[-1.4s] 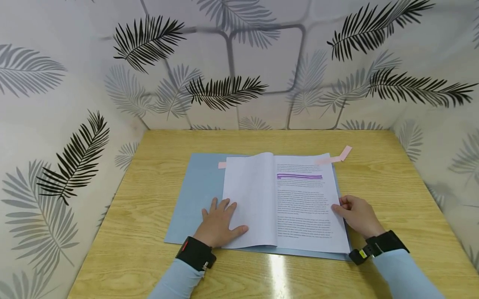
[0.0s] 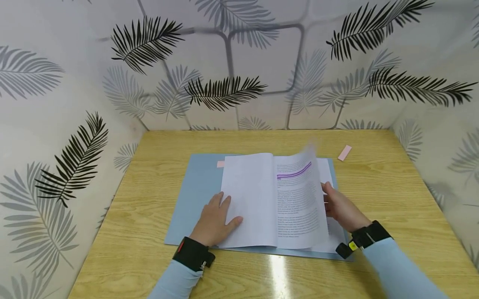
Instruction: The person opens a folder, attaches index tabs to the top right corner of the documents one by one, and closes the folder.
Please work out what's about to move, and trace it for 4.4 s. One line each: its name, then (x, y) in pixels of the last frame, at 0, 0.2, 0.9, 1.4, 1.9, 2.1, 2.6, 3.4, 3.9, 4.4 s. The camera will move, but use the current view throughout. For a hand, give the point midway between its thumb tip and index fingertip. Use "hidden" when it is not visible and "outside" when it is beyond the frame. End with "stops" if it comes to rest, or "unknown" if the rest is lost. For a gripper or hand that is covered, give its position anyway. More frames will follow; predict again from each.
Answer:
white page with purple highlight: (299, 201) (288, 198) (249, 196) (247, 197) (252, 198) (253, 192) stops
left hand: (237, 203) (238, 200) (221, 188) (225, 192) (228, 194) (230, 195) (237, 201) (246, 203) stops
right hand: (313, 179) (299, 181) (267, 202) (263, 206) (262, 208) (261, 208) (264, 206) (340, 159) (335, 160) (339, 162)

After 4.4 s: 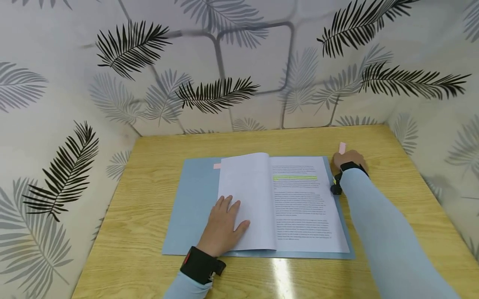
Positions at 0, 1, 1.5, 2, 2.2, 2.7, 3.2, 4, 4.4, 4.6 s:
pad of pink index tabs: (343, 149) (261, 195) (253, 204) (259, 205) (260, 205) (260, 205) (263, 206) (271, 210) (270, 204) (272, 204)
left hand: (245, 206) (264, 197) (263, 199) (271, 203) (271, 204) (270, 206) (262, 193) (268, 194) stops
right hand: (336, 159) (269, 200) (264, 206) (260, 197) (260, 197) (264, 198) (272, 195) (274, 196) stops

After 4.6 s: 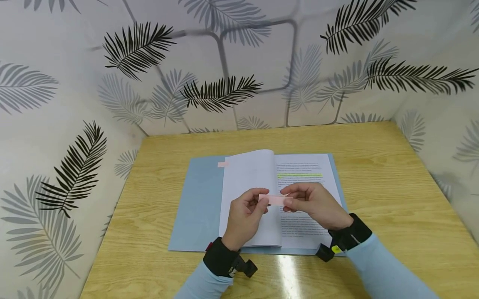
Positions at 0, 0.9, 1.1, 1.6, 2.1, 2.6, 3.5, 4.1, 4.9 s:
pad of pink index tabs: (275, 200) (279, 198) (281, 199) (280, 202) (283, 198) (282, 196) (300, 182) (346, 159) (347, 148)
single pink index tab: hidden hidden hidden hidden hidden (266, 196) (255, 202) (253, 197) (252, 197)
left hand: (268, 193) (269, 194) (269, 195) (266, 194) (269, 194) (267, 195) (259, 198) (252, 197) (250, 197)
right hand: (280, 194) (278, 193) (274, 196) (275, 195) (273, 194) (273, 190) (294, 176) (340, 154) (342, 147)

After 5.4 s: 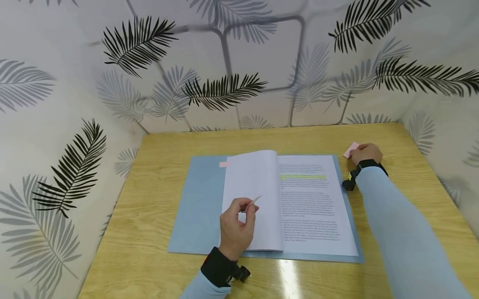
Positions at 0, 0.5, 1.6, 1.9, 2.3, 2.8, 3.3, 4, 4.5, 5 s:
single pink index tab: (256, 199) (257, 201) (276, 208) (276, 209) (279, 210) (305, 181) (322, 164) stops
left hand: (254, 200) (254, 201) (270, 207) (270, 208) (277, 210) (286, 205) (292, 218) stops
right hand: (347, 150) (339, 146) (275, 201) (278, 200) (278, 204) (302, 179) (319, 160) stops

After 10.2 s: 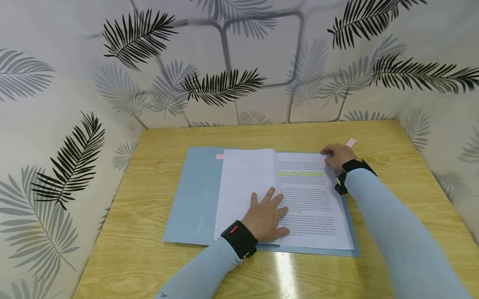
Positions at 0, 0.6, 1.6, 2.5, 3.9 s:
single pink index tab: (320, 160) (332, 166) stops
left hand: (286, 214) (246, 196) (187, 206) (177, 194) unknown
right hand: (318, 156) (340, 169) (342, 196) (338, 195) unknown

